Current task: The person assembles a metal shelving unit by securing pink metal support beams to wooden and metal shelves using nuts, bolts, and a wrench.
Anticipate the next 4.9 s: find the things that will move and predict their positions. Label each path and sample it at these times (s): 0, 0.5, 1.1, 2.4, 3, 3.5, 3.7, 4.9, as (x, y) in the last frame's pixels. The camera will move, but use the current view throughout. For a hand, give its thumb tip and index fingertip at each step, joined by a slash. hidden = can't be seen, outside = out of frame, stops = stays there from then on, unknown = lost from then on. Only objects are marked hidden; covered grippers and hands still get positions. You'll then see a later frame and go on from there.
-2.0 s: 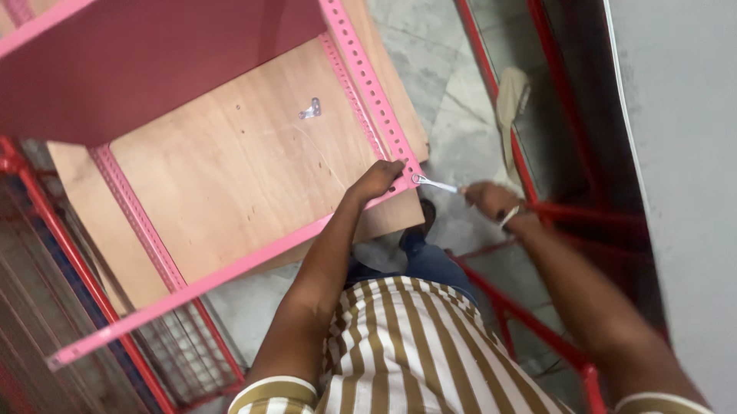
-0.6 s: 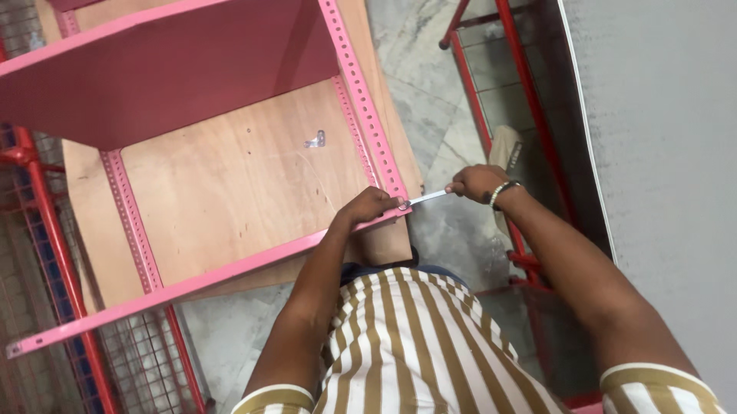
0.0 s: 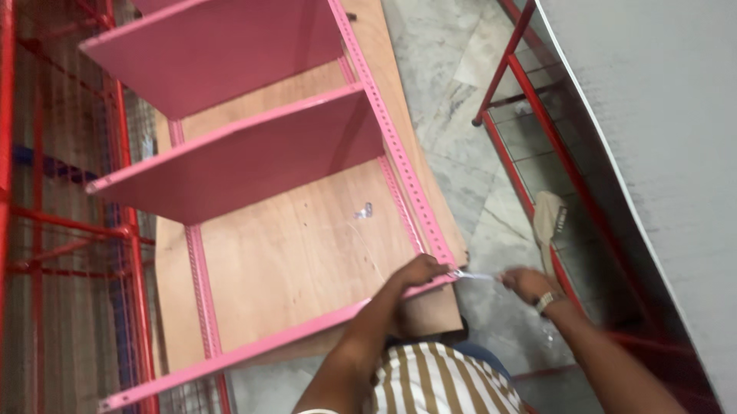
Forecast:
silver ring wrench: (480, 276) (442, 304) (518, 291) (476, 256) (466, 244) (472, 266) (466, 281) (503, 247)
left hand: (450, 267)/(441, 279) (453, 266)/(446, 281) (455, 270)/(443, 278) (450, 252)/(430, 269) (446, 259)/(431, 269) (446, 258)/(430, 269) (446, 257)/(433, 267) (449, 259)/(444, 259)
right hand: (499, 276)/(506, 285) (438, 318)/(425, 327) (525, 314)/(514, 309) (492, 250)/(504, 257) (479, 234)/(486, 231) (487, 267)/(494, 272) (478, 289)/(481, 300) (504, 259)/(493, 265)

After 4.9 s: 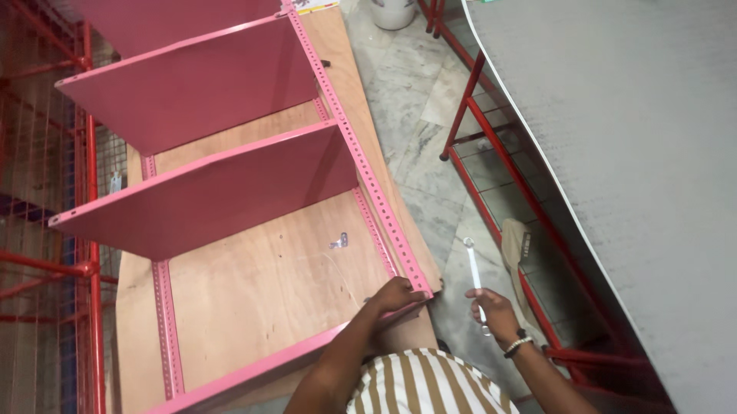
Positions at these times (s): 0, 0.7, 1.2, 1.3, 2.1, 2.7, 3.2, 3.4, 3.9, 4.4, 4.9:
silver ring wrench: (476, 279) (455, 299) (448, 282) (448, 280) (436, 317) (402, 322) (457, 280) (460, 273) (446, 264) (421, 317) (447, 328)
small open-end spanner: hidden (365, 290) (368, 288) (367, 288) (366, 295) (369, 284) (372, 275) (377, 272) (372, 279) stops
left hand: (425, 296)/(419, 295) (416, 273)/(406, 290) (421, 268)/(404, 291) (422, 274)/(407, 291) (423, 283)/(418, 294) (420, 281)/(420, 295) (423, 266)/(413, 284) (429, 263)/(419, 277) (424, 276)/(409, 285) (423, 279)/(410, 283) (423, 280)/(420, 280)
right hand: (477, 292)/(468, 299) (476, 303)/(469, 306) (465, 280)/(469, 283) (463, 276)/(468, 279) (442, 330)/(442, 341) (394, 344)/(385, 346) (477, 289)/(475, 304) (480, 275)/(483, 287) (463, 254)/(473, 258) (416, 331)/(409, 344) (444, 342)/(435, 338)

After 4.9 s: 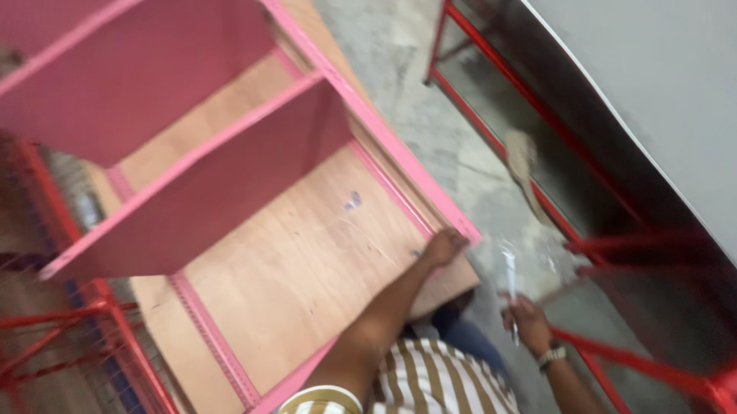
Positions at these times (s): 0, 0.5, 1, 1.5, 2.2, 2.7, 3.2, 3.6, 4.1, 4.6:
silver ring wrench: (511, 282) (510, 242) (513, 224) (508, 254) (478, 287) (537, 213) (538, 215) (525, 220) (528, 220) (524, 215)
small open-end spanner: (417, 253) (426, 249) (435, 254) (436, 258) (442, 251) (446, 246) (448, 244) (445, 237) stops
left hand: (473, 240)/(469, 240) (478, 230)/(467, 244) (485, 234)/(470, 250) (488, 235)/(473, 253) (482, 233)/(483, 247) (500, 233)/(487, 242) (499, 225)/(485, 240) (494, 219)/(482, 232) (489, 229)/(479, 220) (496, 229)/(485, 221)
right hand: (513, 297)/(501, 294) (530, 246)/(535, 256) (529, 217)/(540, 221) (524, 258)/(526, 271) (479, 294)/(467, 300) (549, 231)/(536, 231) (558, 216)/(553, 227) (547, 227)/(543, 235) (551, 225)/(548, 232) (544, 212)/(548, 217)

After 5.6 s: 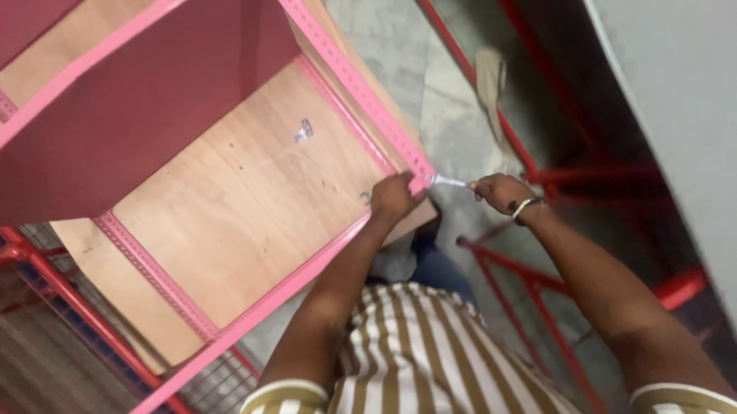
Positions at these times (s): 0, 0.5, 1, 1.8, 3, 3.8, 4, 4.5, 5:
silver ring wrench: (454, 183) (393, 207) (445, 167) (429, 148) (435, 114) (501, 124) (493, 133) (483, 132) (443, 150)
small open-end spanner: (367, 197) (361, 191) (362, 184) (357, 192) (407, 168) (397, 180) (391, 178) stops
left hand: (426, 191)/(413, 179) (416, 186)/(410, 176) (418, 180)/(409, 168) (412, 183)/(400, 175) (455, 162)/(445, 163) (451, 180)/(441, 165) (447, 179)/(436, 164) (442, 187)/(432, 174) (444, 191)/(430, 182)
right hand: (471, 185)/(477, 197) (396, 227)/(389, 232) (465, 168)/(474, 177) (445, 129)/(453, 121) (450, 150)/(443, 168) (507, 160)/(500, 165) (505, 156)/(498, 163) (488, 151)/(484, 157) (450, 161)/(448, 163)

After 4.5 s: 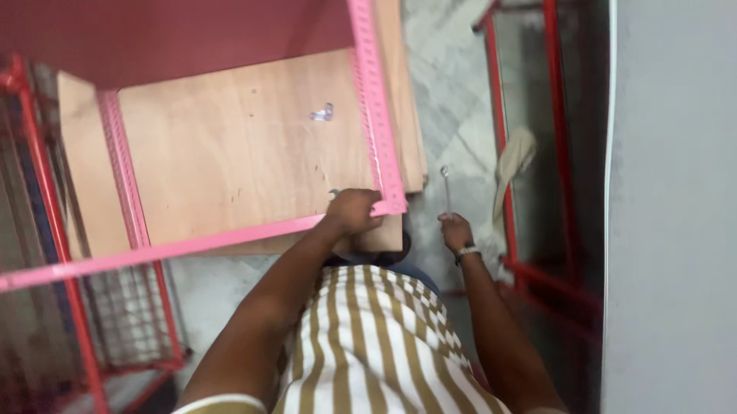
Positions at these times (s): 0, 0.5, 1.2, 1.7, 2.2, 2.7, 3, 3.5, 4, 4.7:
silver ring wrench: (447, 195) (413, 193) (459, 176) (445, 187) (426, 209) (430, 199) (427, 183) (425, 195) (403, 227) (252, 153)
small open-end spanner: (336, 193) (336, 191) (342, 201) (345, 189) (344, 179) (342, 176) (340, 178) (339, 186) (337, 189) (343, 182)
left hand: (379, 219)/(379, 204) (376, 223)/(371, 209) (383, 229)/(379, 216) (394, 219)/(384, 207) (384, 205)/(383, 187) (387, 198)/(383, 190) (382, 205)/(381, 191) (382, 210)/(375, 202) (388, 207)/(379, 198) (391, 202)/(381, 195)
right hand: (442, 214)/(437, 216) (412, 205)/(411, 206) (459, 192)/(451, 187) (441, 207)/(425, 208) (444, 228)/(443, 233) (449, 202)/(464, 219) (450, 178)/(466, 182) (445, 192)/(456, 197) (403, 253)/(403, 256) (300, 207)/(288, 217)

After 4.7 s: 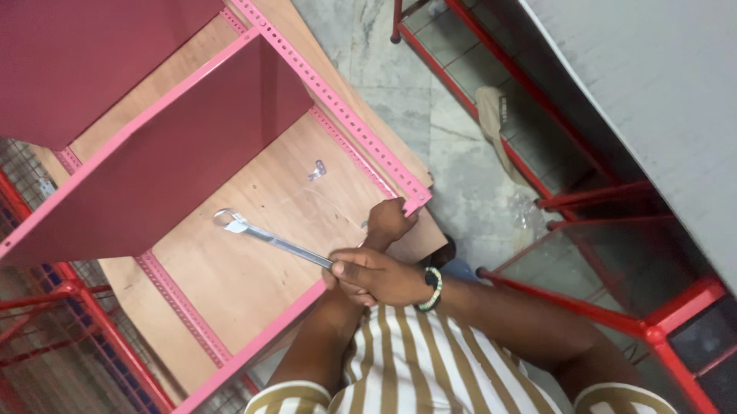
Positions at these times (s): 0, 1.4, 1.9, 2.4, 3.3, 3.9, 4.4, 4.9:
silver ring wrench: (283, 245) (429, 98) (336, 80) (337, 72) (410, 143) (403, 143) (400, 152) (402, 161)
small open-end spanner: (366, 224) (375, 230) (398, 254) (405, 255) (337, 255) (330, 263) (329, 270) (339, 256)
pink metal shelving unit: (179, 155) (179, 155) (195, 170) (191, 167) (172, 148) (176, 155) (167, 168) (170, 152)
left hand: (417, 215)/(404, 215) (418, 189)/(410, 211) (430, 221)/(419, 239) (436, 222)/(425, 240) (383, 259)/(354, 253) (367, 264)/(348, 261) (369, 267)/(344, 266) (367, 236)/(352, 250)
right hand: (346, 263)/(342, 278) (428, 121)/(432, 128) (333, 101)/(328, 104) (339, 96)/(334, 101) (411, 157)/(402, 165) (403, 157)/(399, 169) (400, 165)/(393, 176) (402, 172)/(399, 182)

